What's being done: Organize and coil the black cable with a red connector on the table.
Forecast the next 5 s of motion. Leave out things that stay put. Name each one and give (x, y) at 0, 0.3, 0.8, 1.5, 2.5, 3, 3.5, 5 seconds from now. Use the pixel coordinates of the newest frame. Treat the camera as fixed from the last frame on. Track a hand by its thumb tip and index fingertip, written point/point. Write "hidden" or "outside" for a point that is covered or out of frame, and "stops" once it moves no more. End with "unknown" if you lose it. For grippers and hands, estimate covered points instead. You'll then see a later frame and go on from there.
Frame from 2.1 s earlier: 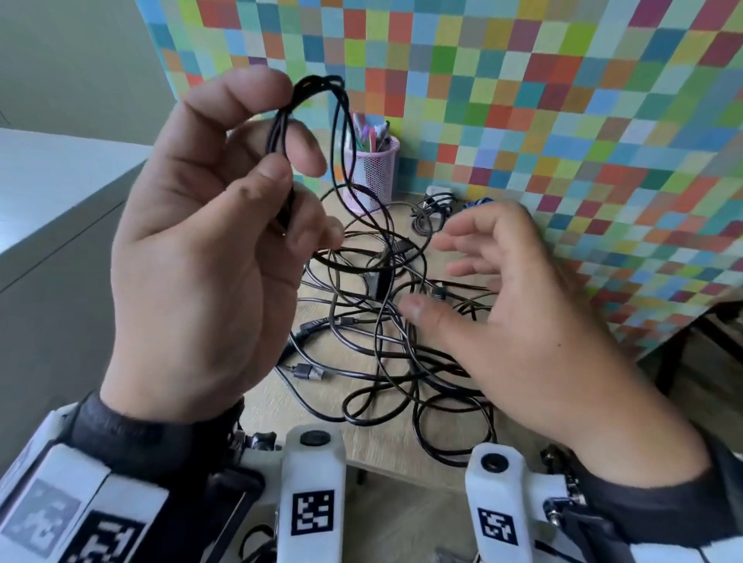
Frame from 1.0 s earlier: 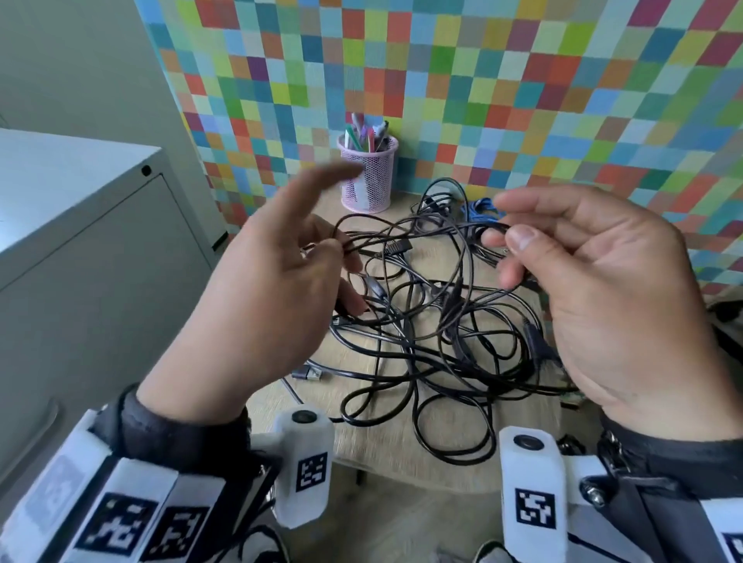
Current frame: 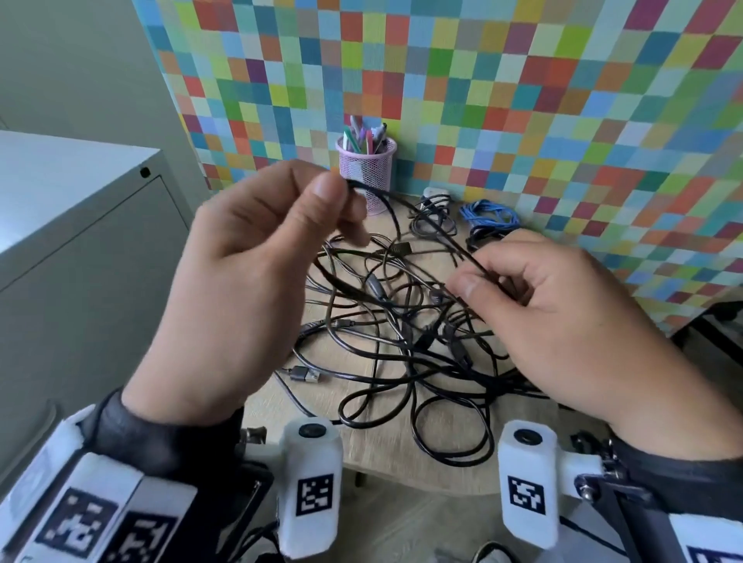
thin black splitter cable: (412, 238) (400, 233) (406, 280) (431, 264) (461, 227) (446, 218) (423, 223) (418, 286)
left hand: (342, 186)/(367, 226) (285, 182)/(303, 194) (340, 215)/(357, 240) (387, 260)/(348, 297) (400, 235)/(404, 274) (345, 189)/(367, 218) (316, 178)/(327, 209) (419, 274)/(369, 269)
right hand: (455, 280)/(450, 300) (472, 278)/(452, 288) (543, 233)/(520, 219) (482, 249)/(491, 290) (535, 204)/(529, 212) (521, 223)/(519, 236) (575, 208)/(570, 220) (424, 331)/(446, 325)

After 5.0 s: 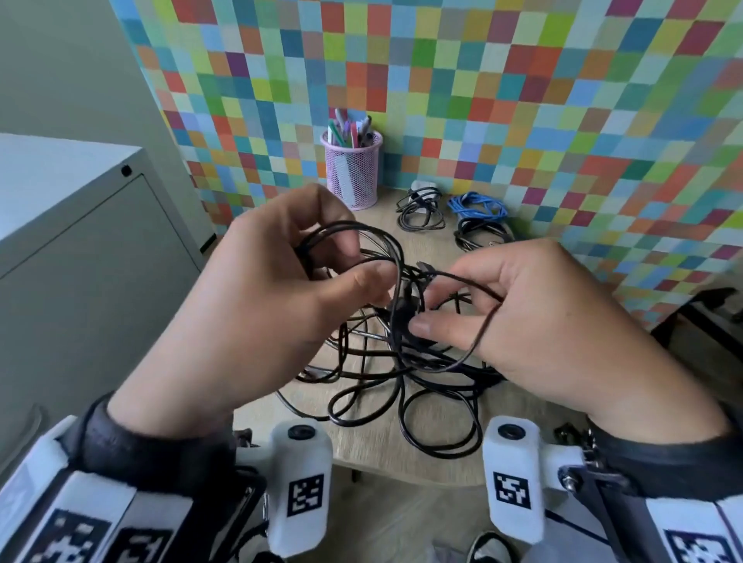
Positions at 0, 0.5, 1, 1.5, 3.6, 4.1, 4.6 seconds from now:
thin black splitter cable: (401, 279) (419, 241) (414, 286) (420, 239) hidden (370, 237) (388, 280)
left hand: (400, 267)/(349, 262) (329, 258)/(301, 262) (377, 262)/(332, 273) (287, 224)/(264, 238) unknown
right hand: (407, 324)/(430, 318) (519, 200)/(515, 242) (447, 243)/(441, 263) (546, 199)/(554, 228) unknown

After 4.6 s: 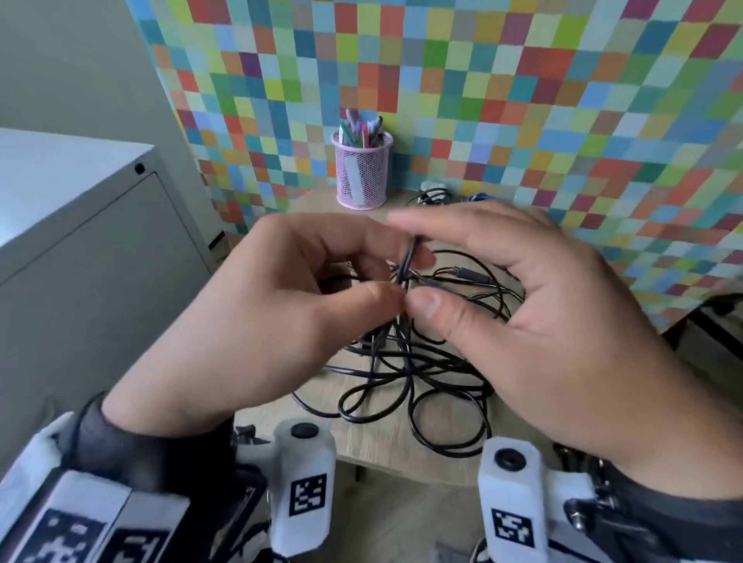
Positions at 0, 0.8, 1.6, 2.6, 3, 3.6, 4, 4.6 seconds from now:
thin black splitter cable: (404, 279) (438, 261) (426, 244) (447, 233) (448, 239) (437, 264) (432, 254) (422, 241)
left hand: (403, 298)/(432, 275) (354, 285)/(333, 284) (340, 234)/(333, 207) (275, 172)/(245, 217) (322, 258)/(299, 269) (416, 293)/(425, 283) (393, 251)/(401, 268) (381, 242)/(382, 258)
right hand: (406, 290)/(394, 215) (547, 212)/(528, 227) (511, 221)/(505, 275) (642, 164)/(627, 213) (584, 183)/(544, 241) (509, 226)/(492, 253) (493, 260)/(469, 207) (393, 306)/(393, 261)

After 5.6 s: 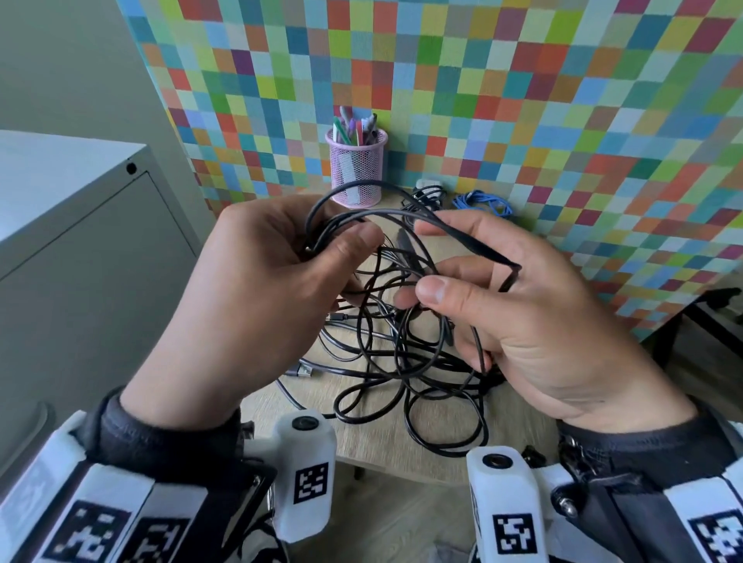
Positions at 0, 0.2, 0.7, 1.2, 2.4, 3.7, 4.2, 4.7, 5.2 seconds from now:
thin black splitter cable: (406, 244) (403, 247) (413, 259) (416, 252) (416, 250) (439, 267) (427, 229) (442, 249) (369, 210)
left hand: (373, 222)/(373, 250) (380, 230)/(382, 254) (396, 239)/(401, 257) (389, 227)/(382, 253) (302, 264)/(348, 231) (400, 246)/(402, 297) (308, 187)/(302, 210) (335, 252)/(368, 234) (306, 173)/(320, 178)
right hand: (408, 288)/(419, 219) (414, 307)/(405, 218) (419, 331)/(392, 244) (439, 261)/(427, 275) (498, 207)/(493, 233) (483, 246)/(498, 224) (563, 176)/(529, 191) (572, 191)/(566, 189) (548, 238)/(525, 239)

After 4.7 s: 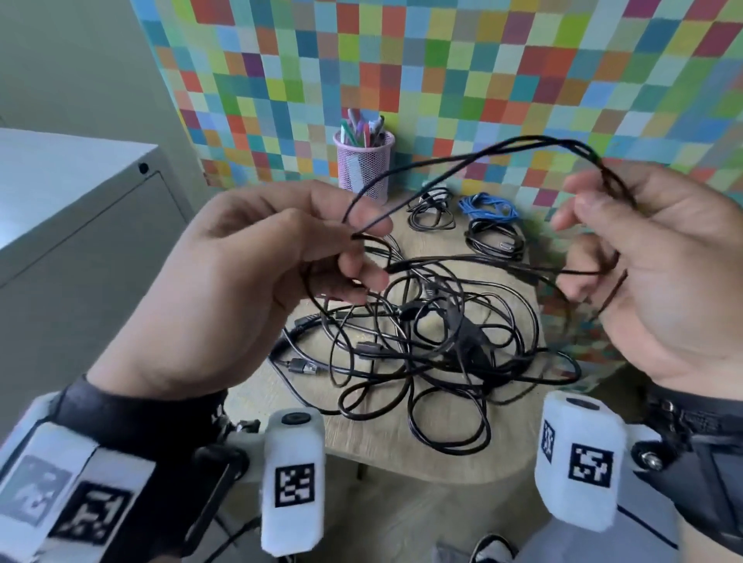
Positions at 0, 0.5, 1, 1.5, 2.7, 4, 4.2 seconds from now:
thin black splitter cable: (447, 250) (376, 210) (351, 218) (371, 203) (416, 282) (420, 263) (415, 258)
left hand: (342, 251)/(374, 233) (315, 174)/(328, 179) (269, 167)/(276, 161) (239, 190)/(267, 209) (335, 267)/(332, 273) (397, 262)/(377, 272) (368, 223)/(345, 297)
right hand: (576, 194)/(570, 191) (552, 240)/(529, 240) (426, 401)/(411, 295) (547, 266)/(566, 257) (525, 273)/(498, 253) (489, 248)/(486, 266) (471, 256)/(460, 267)

